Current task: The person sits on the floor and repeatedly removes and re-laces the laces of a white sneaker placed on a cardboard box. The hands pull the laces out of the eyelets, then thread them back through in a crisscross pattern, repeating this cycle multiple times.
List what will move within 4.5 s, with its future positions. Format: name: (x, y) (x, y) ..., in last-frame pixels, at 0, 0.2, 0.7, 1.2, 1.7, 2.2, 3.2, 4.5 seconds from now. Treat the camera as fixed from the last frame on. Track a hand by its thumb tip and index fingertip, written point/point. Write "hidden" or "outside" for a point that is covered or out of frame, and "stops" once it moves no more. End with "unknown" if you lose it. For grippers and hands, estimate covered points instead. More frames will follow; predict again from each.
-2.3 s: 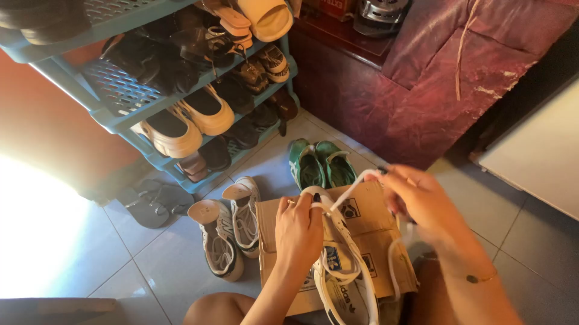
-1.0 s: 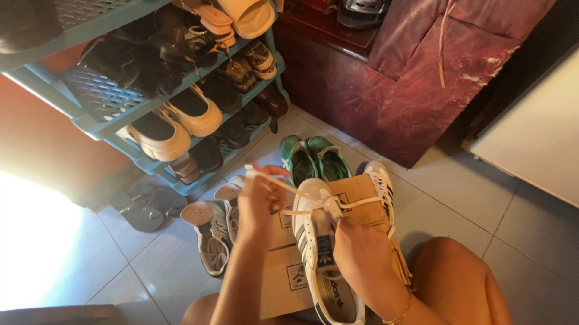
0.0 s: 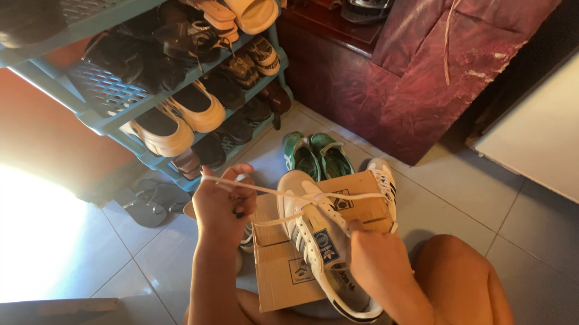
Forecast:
white sneaker with black stripes: (326, 246) (330, 252) (329, 253) (332, 245) (333, 249) (334, 247) (350, 245) (344, 241)
white shoelace: (294, 196) (294, 196) (286, 201) (294, 202) (336, 201) (309, 190) (319, 213) (311, 209)
left hand: (207, 166)/(249, 174) (230, 163)/(264, 178) (201, 172)/(197, 192) (249, 220)/(246, 202) (316, 206)/(330, 185) (270, 177)/(270, 161) (348, 238)/(330, 202) (339, 245)/(344, 228)
right hand: (358, 249)/(358, 245) (349, 236)/(357, 239) (352, 238)/(358, 234) (351, 241)/(359, 238) (353, 245)/(357, 230) (362, 251)/(360, 233) (347, 205)/(345, 198) (331, 194)/(330, 189)

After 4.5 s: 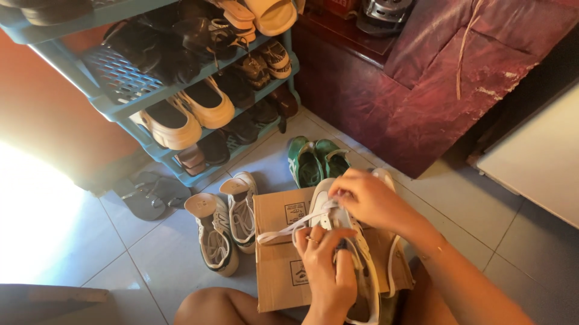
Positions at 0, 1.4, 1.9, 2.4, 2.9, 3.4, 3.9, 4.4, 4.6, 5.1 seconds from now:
white sneaker with black stripes: (348, 246) (346, 245) (346, 246) (348, 249) (344, 248) (333, 223) (330, 211) (335, 229) (348, 238) (340, 266)
white shoelace: (317, 212) (316, 217) (311, 220) (338, 180) (351, 128) (353, 93) outside outside (394, 61) (391, 121)
left hand: (343, 250)/(349, 232) (373, 244)/(349, 213) (372, 240)/(349, 215) (370, 237)/(351, 217) (365, 238)/(347, 214) (360, 235)/(341, 210) (351, 225)/(336, 207) (361, 238)/(343, 212) (359, 222)/(340, 196) (356, 191)/(358, 191)
right hand: (338, 199)/(336, 194) (331, 197)/(337, 203) (331, 207)/(343, 206) (350, 140)/(350, 138) (369, 61)/(353, 53) outside unknown

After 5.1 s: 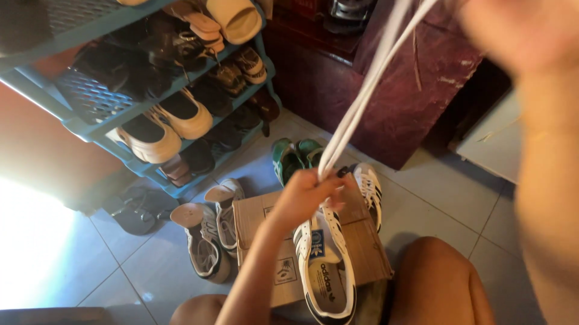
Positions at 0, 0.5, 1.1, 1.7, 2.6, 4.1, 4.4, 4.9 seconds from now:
white sneaker with black stripes: (322, 253) (326, 254) (329, 255) (330, 248) (332, 246) (324, 250) (315, 247) (286, 256)
white shoelace: (355, 113) (352, 108) (305, 174) (305, 151) (346, 65) (342, 215) (364, 169) (322, 229)
left hand: (334, 181)/(338, 181) (348, 121)/(352, 123) (346, 217)/(297, 197) (342, 216)/(296, 194) (347, 216)/(300, 194) (316, 185)/(318, 182) (321, 183)/(315, 180) (302, 182)/(297, 179)
right hand: outside (308, 197)/(302, 184) (306, 176)/(306, 190) (305, 135)/(307, 146) (354, 25)/(367, 41) (339, 245)/(345, 242) (356, 197)/(344, 183) (331, 249)/(329, 239)

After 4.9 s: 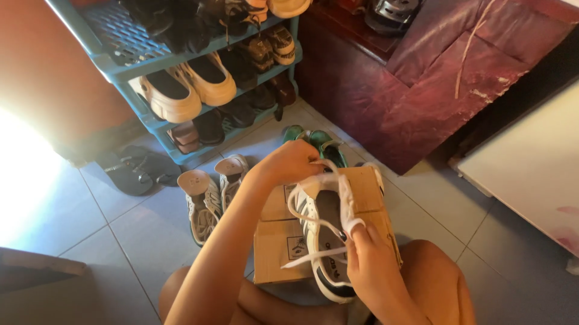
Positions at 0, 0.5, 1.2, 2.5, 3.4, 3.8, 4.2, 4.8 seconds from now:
white sneaker with black stripes: (327, 230) (329, 208) (360, 207) (441, 189) (413, 195) stops
white sneaker with black stripes: (376, 178) (376, 178) (376, 178) (376, 178) (419, 171) (365, 191) (325, 218) (326, 215)
white shoelace: (318, 226) (328, 226) (303, 233) (407, 213) stops
white shoelace: (376, 187) (376, 187) (376, 187) (376, 187) (376, 187) (376, 187) (376, 187) (322, 203)
left hand: (323, 170)/(316, 167) (303, 200)/(285, 191) (292, 259)/(291, 252) (354, 239)/(342, 217) (356, 238)/(348, 217) (270, 218)/(243, 209) (270, 225)/(250, 218) (320, 237)/(318, 193)
right hand: (348, 238)/(347, 228) (337, 255)/(341, 256) (345, 242)/(354, 253) (419, 213)/(425, 219) (408, 218)/(411, 205) (383, 263)/(381, 240) (350, 291)/(342, 269) (335, 223)/(340, 221)

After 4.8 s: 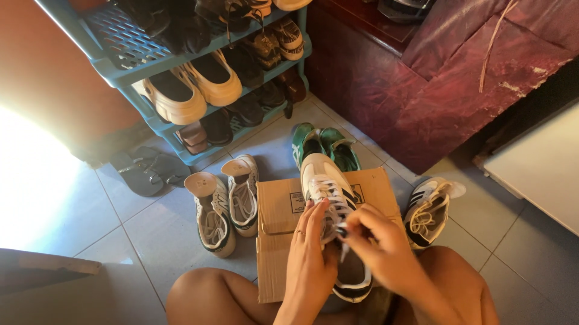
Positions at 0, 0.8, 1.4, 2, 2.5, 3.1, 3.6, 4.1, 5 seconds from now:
white shoelace: (333, 206) (334, 208) (351, 226) (349, 230) (339, 212) (333, 203) (336, 214) (340, 216) (332, 203)
left hand: (328, 249)/(325, 203) (328, 239)/(325, 200) (330, 237)/(337, 207) (319, 269)/(334, 229) (320, 250)/(309, 215) (326, 256)/(309, 205) (324, 253)/(304, 209) (323, 256)/(305, 210) (323, 254)/(310, 211)
right hand: (344, 235)/(349, 232) (347, 231)/(348, 221) (403, 197)/(405, 228) (376, 222)/(376, 219) (354, 247)/(359, 220) (339, 224)/(341, 221) (316, 208)/(329, 226) (325, 208)/(343, 220) (314, 216)/(335, 224)

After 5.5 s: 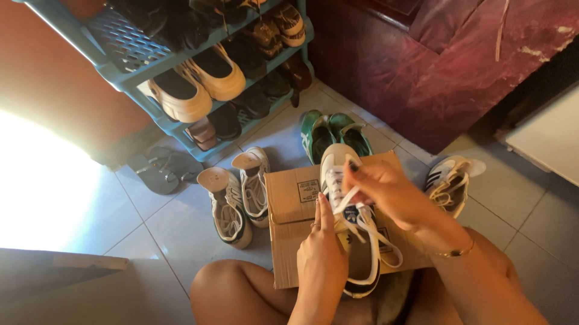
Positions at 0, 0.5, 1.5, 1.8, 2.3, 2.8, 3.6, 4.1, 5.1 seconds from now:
white shoelace: (346, 202) (336, 188) (341, 199) (343, 196) (357, 208) (361, 205) (356, 196) (355, 200) (357, 191)
left hand: (333, 243)/(317, 199) (330, 243)/(314, 199) (337, 231)/(310, 199) (338, 241)/(319, 206) (336, 224)/(335, 171) (336, 227)/(339, 172) (334, 232)/(317, 178) (333, 230)/(316, 177) (332, 235)/(312, 180)
right hand: (344, 170)/(349, 199) (328, 197)/(323, 207) (360, 191)/(360, 187) (354, 209)/(365, 202) (355, 197)/(354, 200) (361, 185)/(359, 191) (361, 178)/(360, 187) (371, 209)/(368, 203) (407, 172)/(408, 166)

